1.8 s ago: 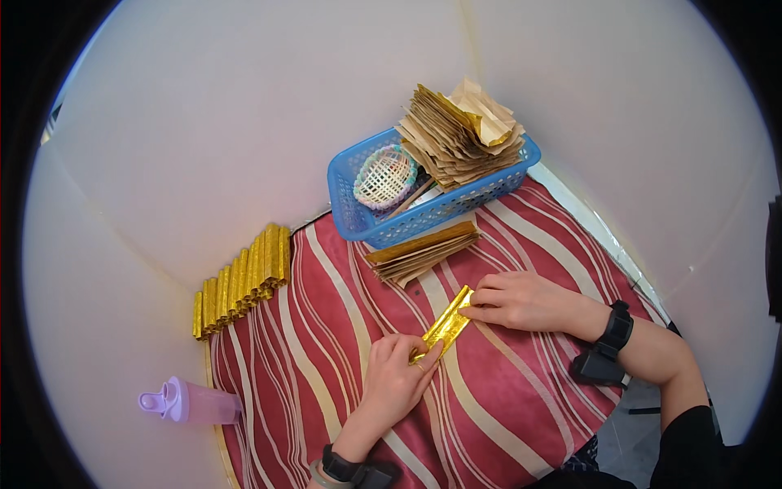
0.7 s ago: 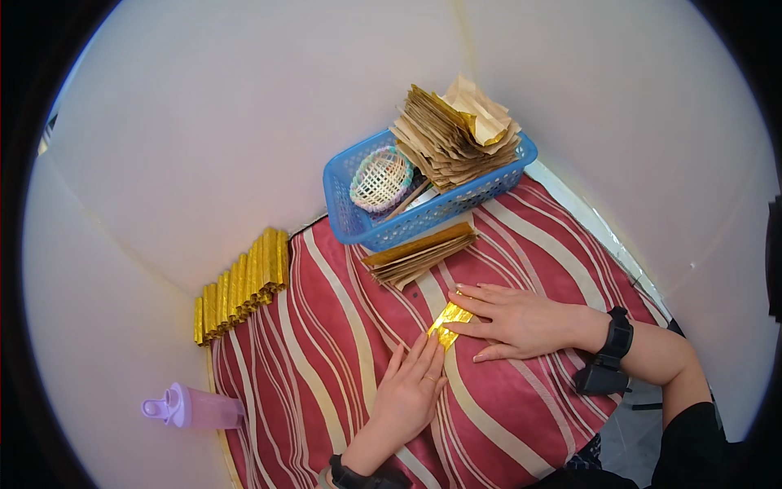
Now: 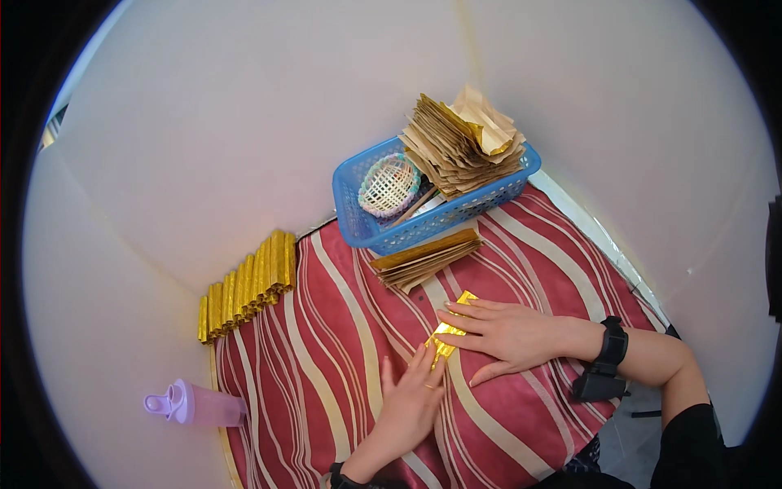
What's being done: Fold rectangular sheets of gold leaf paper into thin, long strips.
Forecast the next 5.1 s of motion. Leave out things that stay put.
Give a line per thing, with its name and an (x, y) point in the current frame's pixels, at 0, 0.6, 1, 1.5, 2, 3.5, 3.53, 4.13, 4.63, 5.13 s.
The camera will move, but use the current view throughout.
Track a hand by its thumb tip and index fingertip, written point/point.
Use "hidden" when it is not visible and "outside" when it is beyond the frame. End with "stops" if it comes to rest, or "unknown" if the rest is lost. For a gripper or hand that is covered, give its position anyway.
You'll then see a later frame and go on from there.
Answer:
left hand: (440, 391)/(435, 356) (429, 385)/(438, 361) (432, 391)/(438, 362) (445, 398)/(439, 362) (447, 398)/(440, 366) (451, 394)/(446, 362) (452, 393)/(447, 361) (449, 391)/(447, 364) (440, 376)/(435, 363) (409, 358)/(409, 351)
right hand: (471, 383)/(442, 333) (474, 385)/(441, 340) (474, 378)/(449, 318) (463, 399)/(436, 335) (461, 401)/(433, 337) (478, 368)/(457, 296) (478, 368)/(457, 297) unknown

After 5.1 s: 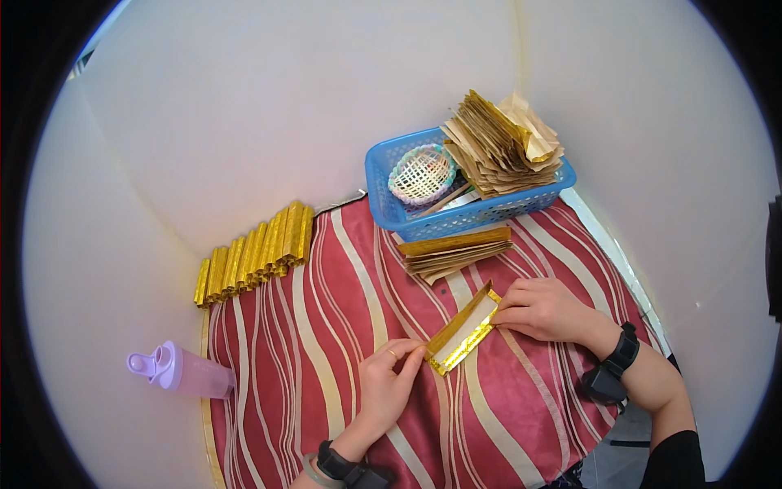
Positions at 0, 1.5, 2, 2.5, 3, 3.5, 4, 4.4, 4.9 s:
left hand: (419, 351)/(420, 345) (431, 372)/(428, 366) (434, 374)/(430, 368) (434, 372)/(429, 366) (429, 368)/(423, 365) (429, 369)/(434, 360) (439, 378)/(463, 347) (420, 393)/(443, 366) (400, 395)/(419, 371)
right hand: (504, 327)/(503, 320) (502, 332)/(506, 323) (500, 329)/(505, 317) (499, 326)/(506, 312) (499, 325)/(508, 311) (499, 326)/(506, 311) (510, 358)/(491, 327) (516, 357)/(508, 334) (520, 359)/(517, 346)

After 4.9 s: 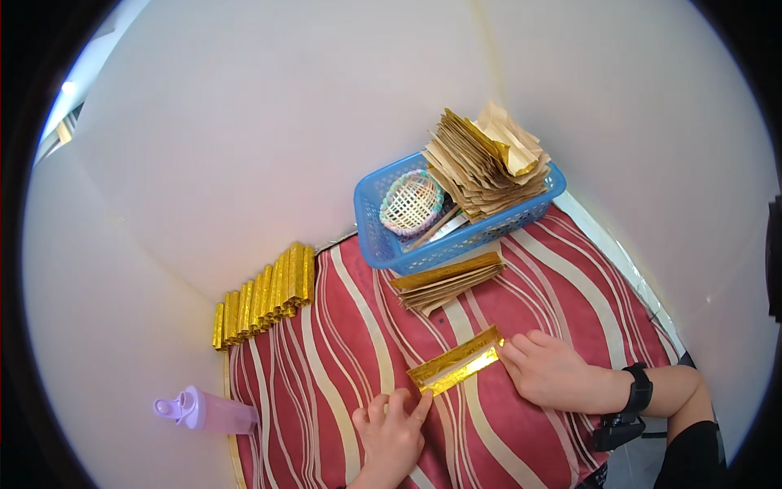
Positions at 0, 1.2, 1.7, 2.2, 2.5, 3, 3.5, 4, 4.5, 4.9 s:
gold leaf paper sheet: (458, 362) (473, 374) (477, 363) (481, 367) (479, 372) stops
left hand: (410, 421)/(427, 397) (452, 384)/(457, 364) (448, 386)/(446, 378) (437, 399)/(437, 395) (441, 409)/(443, 405) (445, 404)/(440, 404) (446, 403)/(437, 404) (445, 399)/(437, 399) (443, 405)/(460, 383) (446, 405)/(460, 385)
right hand: (526, 378)/(522, 364) (519, 354)/(508, 342) (517, 343)/(514, 335) (523, 354)/(516, 339) (522, 351)/(516, 341) (517, 347)/(516, 336) (514, 342)/(515, 337) (515, 339)/(511, 334) (513, 339)/(513, 334) (498, 376)/(482, 348)

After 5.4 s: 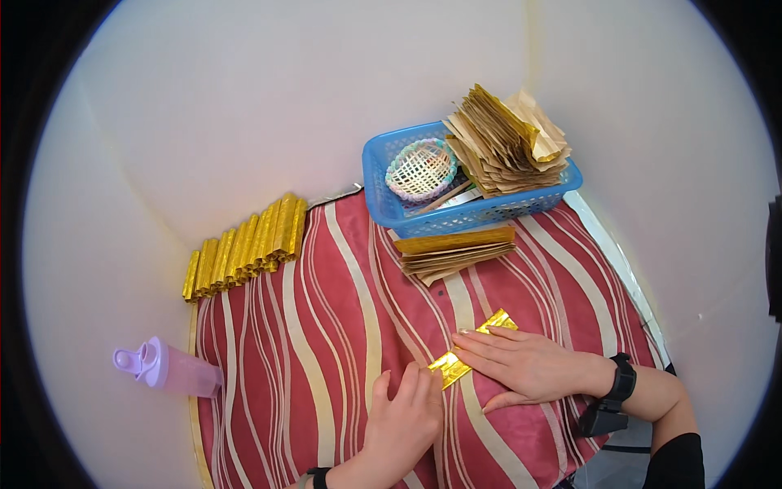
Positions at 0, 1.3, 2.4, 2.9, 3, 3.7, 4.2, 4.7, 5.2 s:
gold leaf paper sheet: (468, 351) (471, 348) (466, 353) (467, 353) (465, 354) (467, 346) (460, 347) (463, 345) (469, 335)
left hand: (424, 404)/(434, 374) (427, 409)/(444, 375) (440, 400)/(435, 377) (439, 394)/(438, 381) (438, 392)/(437, 381) (426, 368)/(419, 361) (426, 371)/(421, 365) (435, 380)/(437, 374) (438, 369)/(467, 347)
right hand: (484, 411)/(461, 348) (485, 417)/(460, 346) (493, 388)/(479, 319) (498, 355)/(489, 330) (500, 353)/(492, 334) (490, 331)/(491, 317) (494, 335)/(495, 325) (501, 332)/(492, 326) (497, 331)/(487, 324)

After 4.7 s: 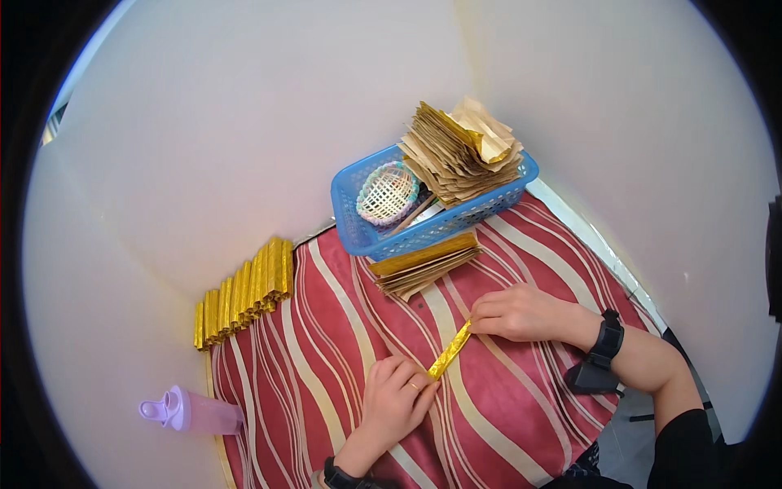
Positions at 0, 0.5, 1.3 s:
left hand: (431, 386)/(431, 380) (434, 375)/(457, 351) (426, 384)/(450, 358)
right hand: (486, 331)/(476, 327) (483, 331)/(471, 326) (476, 368)/(454, 317)

